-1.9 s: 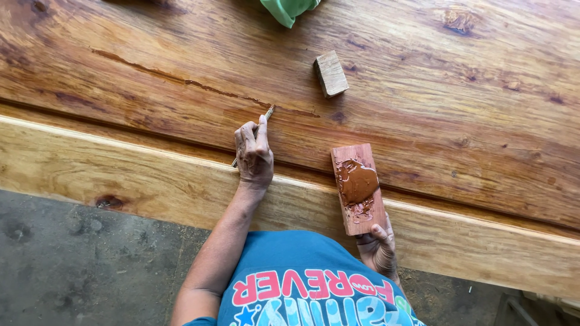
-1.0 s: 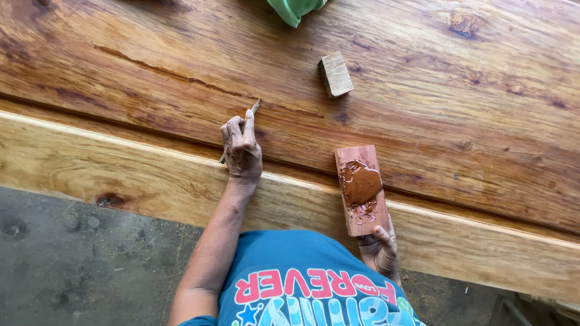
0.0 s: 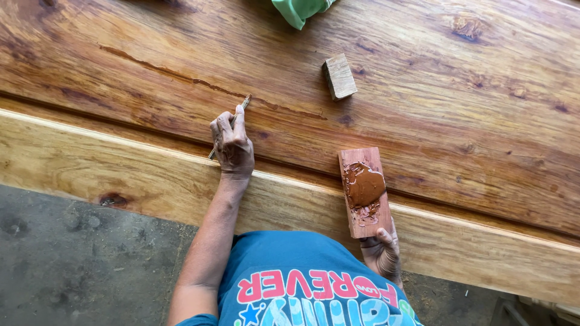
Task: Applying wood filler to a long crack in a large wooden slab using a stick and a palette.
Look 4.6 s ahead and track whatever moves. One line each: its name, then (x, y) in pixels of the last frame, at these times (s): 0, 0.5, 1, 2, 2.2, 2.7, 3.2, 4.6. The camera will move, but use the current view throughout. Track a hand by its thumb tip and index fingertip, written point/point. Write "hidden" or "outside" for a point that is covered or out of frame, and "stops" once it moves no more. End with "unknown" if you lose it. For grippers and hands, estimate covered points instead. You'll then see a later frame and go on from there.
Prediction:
thin wooden applicator stick: (244, 105) (237, 105) (237, 101) (214, 93) (209, 91) (203, 89) (185, 82) (279, 179)
reddish wooden palette block with filler: (365, 193) (367, 192) (369, 191) (366, 188) (366, 187) (363, 187) (362, 186) (310, 174)
left hand: (237, 126)/(238, 105) (232, 126)/(232, 105) (230, 120)/(230, 101) (211, 114)/(210, 95) (206, 111)/(204, 93) (199, 110)/(199, 90) (183, 103)/(181, 83) (268, 190)/(280, 182)
right hand: (378, 233)/(380, 204) (379, 232)/(382, 204) (379, 231)/(382, 203) (377, 229)/(381, 201) (377, 228)/(381, 201) (375, 227)/(378, 201) (374, 226)/(377, 197) (339, 208)/(336, 188)

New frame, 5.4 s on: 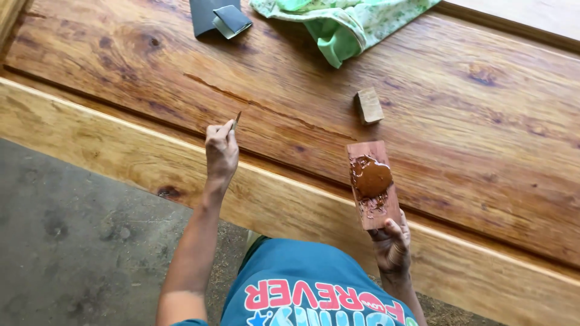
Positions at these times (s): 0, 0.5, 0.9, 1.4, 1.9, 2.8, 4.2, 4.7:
thin wooden applicator stick: (233, 126) (236, 113) (231, 113) (257, 124) (251, 119) (241, 114) (341, 157) (315, 168)
reddish wooden palette block with filler: (373, 185) (381, 193) (382, 194) (391, 194) (389, 195) (388, 195) (366, 179) (377, 178)
left hand: (233, 131)/(233, 121) (233, 121)/(232, 111) (234, 114)/(237, 109) (255, 130)/(256, 122) (251, 126)/(251, 119) (238, 121)/(240, 113) (334, 163)/(342, 157) (308, 171)/(318, 166)
right hand: (389, 223)/(391, 204) (392, 231)/(395, 210) (392, 232)/(395, 210) (399, 234)/(403, 212) (399, 235)/(400, 214) (397, 234)/(400, 212) (385, 218)/(389, 198) (390, 213)/(395, 191)

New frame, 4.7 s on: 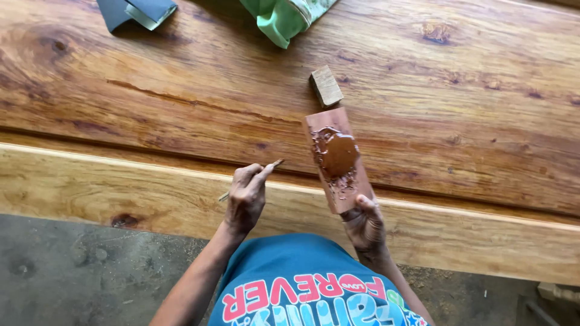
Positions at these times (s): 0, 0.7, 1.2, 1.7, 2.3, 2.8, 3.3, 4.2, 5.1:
thin wooden applicator stick: (270, 167) (135, 119) (158, 117) (172, 116) (186, 117) (203, 118) (214, 121) (239, 125) (270, 128)
reddish wooden palette block with filler: (338, 160) (338, 174) (339, 175) (336, 178) (334, 180) (333, 179) (330, 179) (333, 182) (336, 184)
left hand: (263, 171)/(272, 164) (137, 126)/(130, 117) (159, 124)/(153, 115) (172, 125)/(167, 117) (188, 132)/(182, 117) (203, 134)/(199, 118) (214, 137)/(211, 121) (237, 141)/(233, 126) (267, 143)/(263, 127)
right hand: (357, 194)/(359, 171) (357, 209)/(355, 187) (355, 212)/(354, 185) (353, 214)/(352, 190) (352, 215)/(350, 191) (350, 215)/(348, 190) (349, 216)/(347, 191) (353, 218)/(350, 193) (356, 219)/(352, 194)

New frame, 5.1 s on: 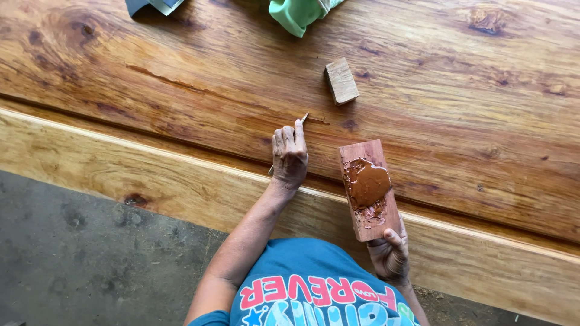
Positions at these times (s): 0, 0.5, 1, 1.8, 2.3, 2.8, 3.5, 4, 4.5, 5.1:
thin wooden applicator stick: (303, 120) (315, 121) (299, 132) (273, 126) (307, 129) (324, 150) (355, 172) (314, 163) (264, 128) (279, 122)
reddish wooden palette block with filler: (370, 190) (368, 189) (376, 190) (371, 193) (371, 194) (375, 190) (375, 183) (396, 177) (399, 183) (399, 182)
left hand: (299, 136)/(296, 119) (309, 135)/(307, 119) (295, 136)/(298, 131) (271, 137)/(270, 125) (300, 138)/(303, 129) (321, 155)/(326, 148) (343, 175)/(355, 172) (310, 166)/(316, 158) (261, 135)/(263, 126) (276, 129)/(280, 120)
right hand: (385, 234)/(387, 203) (384, 234)/(386, 206) (389, 235)/(392, 206) (386, 238)/(391, 211) (386, 239)/(391, 211) (389, 233)/(394, 209) (393, 224)/(397, 199) (411, 222)/(418, 197) (411, 226)/(414, 198) (410, 227)/(415, 198)

